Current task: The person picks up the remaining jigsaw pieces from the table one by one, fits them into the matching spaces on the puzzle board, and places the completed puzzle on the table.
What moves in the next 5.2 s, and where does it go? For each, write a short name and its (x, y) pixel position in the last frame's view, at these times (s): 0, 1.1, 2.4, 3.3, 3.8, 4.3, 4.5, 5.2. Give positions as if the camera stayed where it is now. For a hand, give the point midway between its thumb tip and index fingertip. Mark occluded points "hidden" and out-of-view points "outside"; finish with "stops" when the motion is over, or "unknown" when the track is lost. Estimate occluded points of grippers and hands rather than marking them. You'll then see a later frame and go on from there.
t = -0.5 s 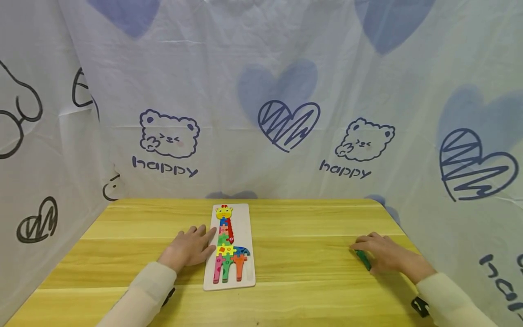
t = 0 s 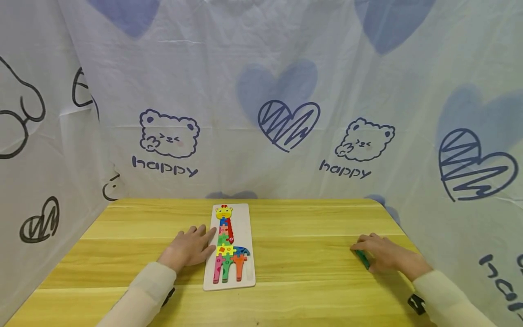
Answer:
dark green giraffe leg puzzle piece: (363, 259) (325, 251) (269, 261) (253, 265) (250, 265) stops
right hand: (352, 256) (316, 247) (263, 256) (247, 261) stops

